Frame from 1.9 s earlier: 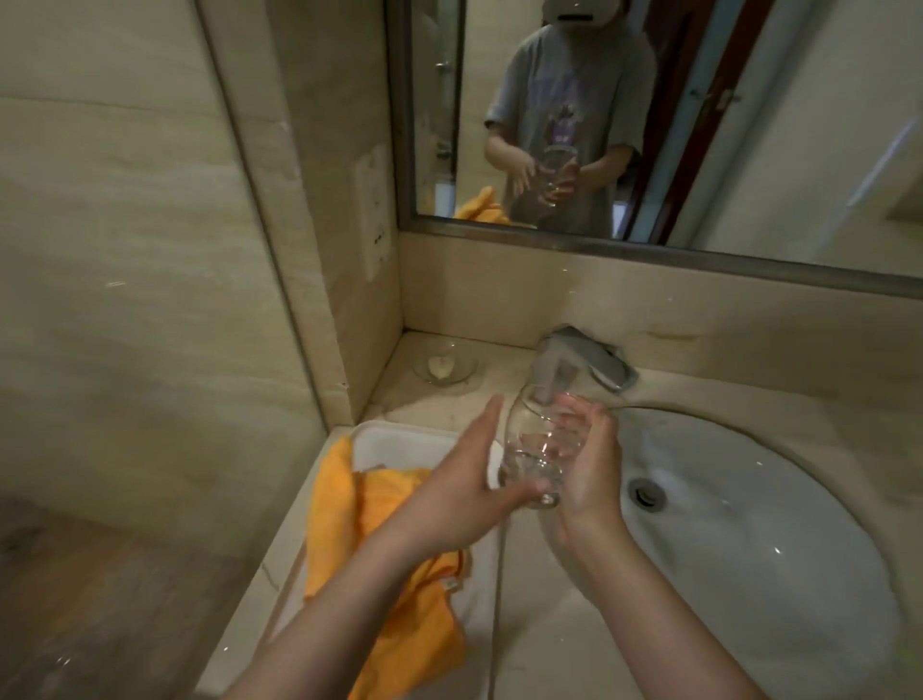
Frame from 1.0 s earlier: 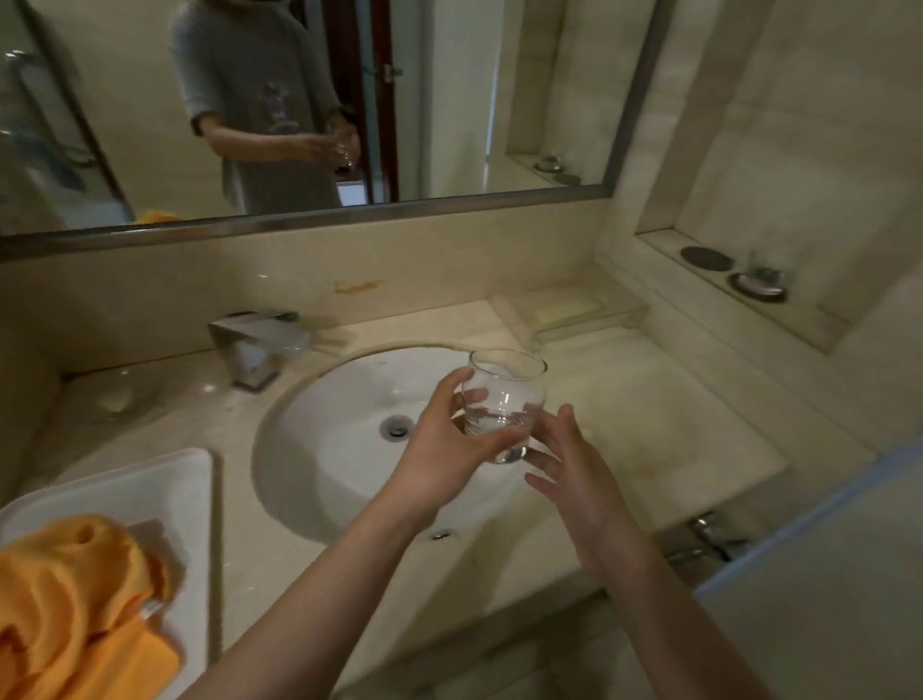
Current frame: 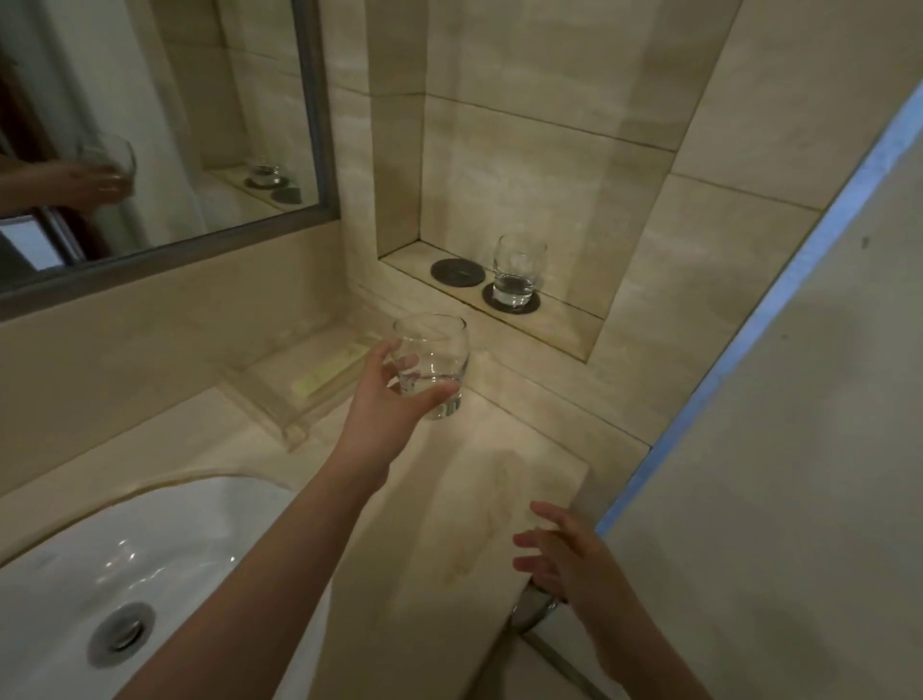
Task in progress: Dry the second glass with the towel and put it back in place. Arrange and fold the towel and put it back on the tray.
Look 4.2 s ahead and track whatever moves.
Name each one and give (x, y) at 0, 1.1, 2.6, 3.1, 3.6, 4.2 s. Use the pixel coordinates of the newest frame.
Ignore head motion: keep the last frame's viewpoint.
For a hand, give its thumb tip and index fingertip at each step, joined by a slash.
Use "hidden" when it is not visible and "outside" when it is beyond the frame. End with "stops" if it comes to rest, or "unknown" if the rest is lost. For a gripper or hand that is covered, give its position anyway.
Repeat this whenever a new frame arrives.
clear drinking glass: (430, 364) (485, 208) (406, 290) hidden hidden hidden
left hand: (457, 382)/(405, 333) (474, 255)/(433, 229) outside unknown
right hand: (534, 527)/(519, 509) (522, 381)/(505, 371) (240, 648)/(201, 651) outside outside unknown

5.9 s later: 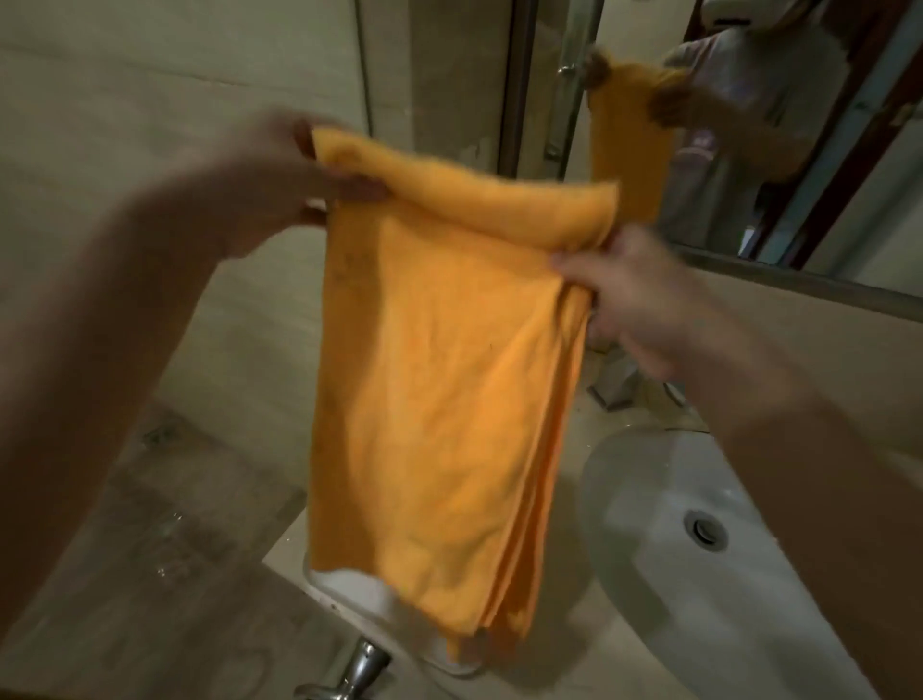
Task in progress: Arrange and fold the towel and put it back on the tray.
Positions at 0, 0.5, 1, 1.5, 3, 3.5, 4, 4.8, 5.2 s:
orange towel: hidden (471, 474) (456, 514) (460, 522) (472, 444) (477, 309) (474, 351) (473, 385) (465, 384)

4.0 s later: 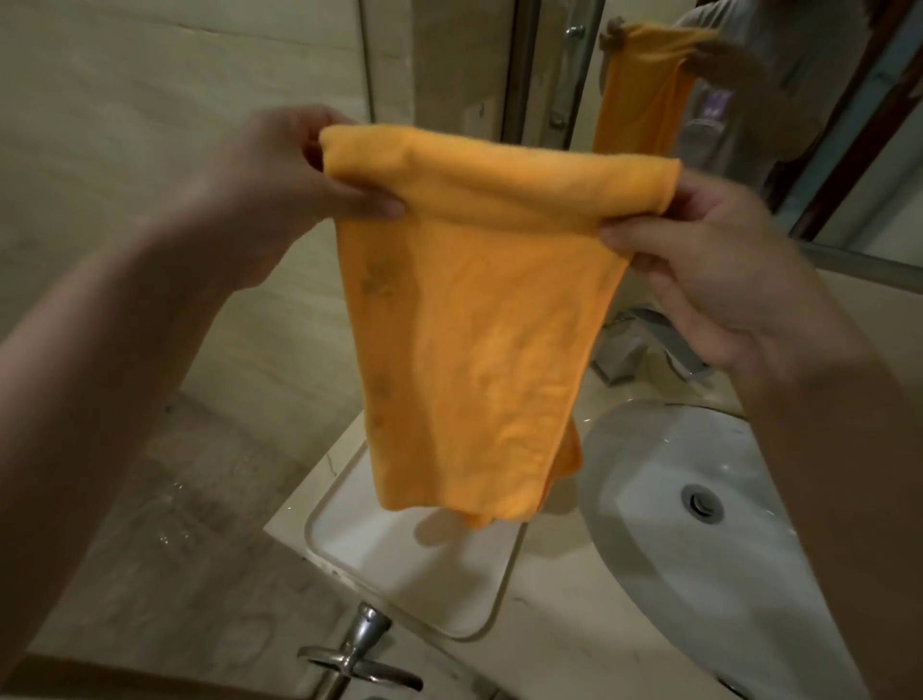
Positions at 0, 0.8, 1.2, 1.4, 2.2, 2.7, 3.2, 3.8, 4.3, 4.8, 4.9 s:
orange towel: (476, 318) (473, 354) (464, 351) (479, 313) (433, 323) (427, 321) (457, 386) (449, 357) (474, 366) stops
left hand: (411, 211)/(405, 165) (412, 235)/(416, 247) (406, 199)/(440, 200) (409, 120)/(436, 103) (428, 111)/(445, 10) (389, 169)/(381, 71) (363, 249)/(376, 205) (454, 188)/(409, 58) (486, 190)/(439, 23) (480, 207)/(444, 34) (474, 213)/(437, 39)
right hand: (586, 228)/(586, 171) (596, 224)/(572, 209) (604, 200)/(581, 181) (610, 190)/(581, 175) (552, 223)/(505, 251) (538, 244)/(531, 219) (553, 235)/(551, 215) (538, 327)/(479, 347) (573, 270)/(507, 298) (524, 315)/(504, 338) (531, 316)/(513, 327)

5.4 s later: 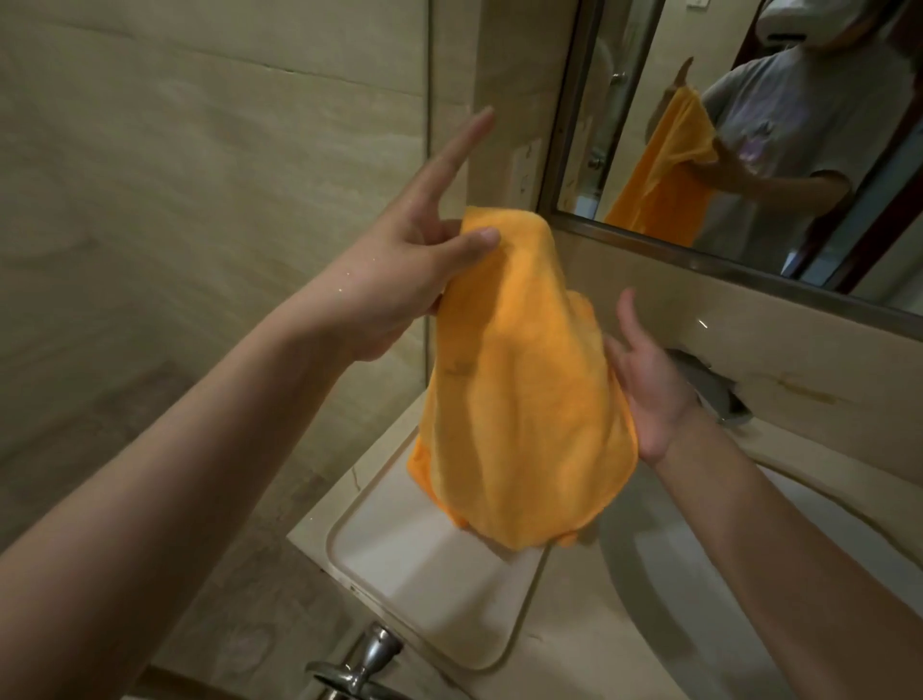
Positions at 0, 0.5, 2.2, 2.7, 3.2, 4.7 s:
orange towel: (519, 387) (477, 354) (489, 293) (478, 279) (468, 407) (475, 485)
left hand: (500, 228)/(498, 100) (466, 185)/(481, 63) (398, 158)/(363, 37) (388, 129)/(387, 13) (426, 223)/(418, 147) (388, 486)/(388, 486)
right hand: (623, 289)/(532, 308) (594, 242)/(551, 251) (591, 186)/(599, 108) (597, 180)/(588, 149) (571, 292)/(561, 297) (493, 564)/(482, 541)

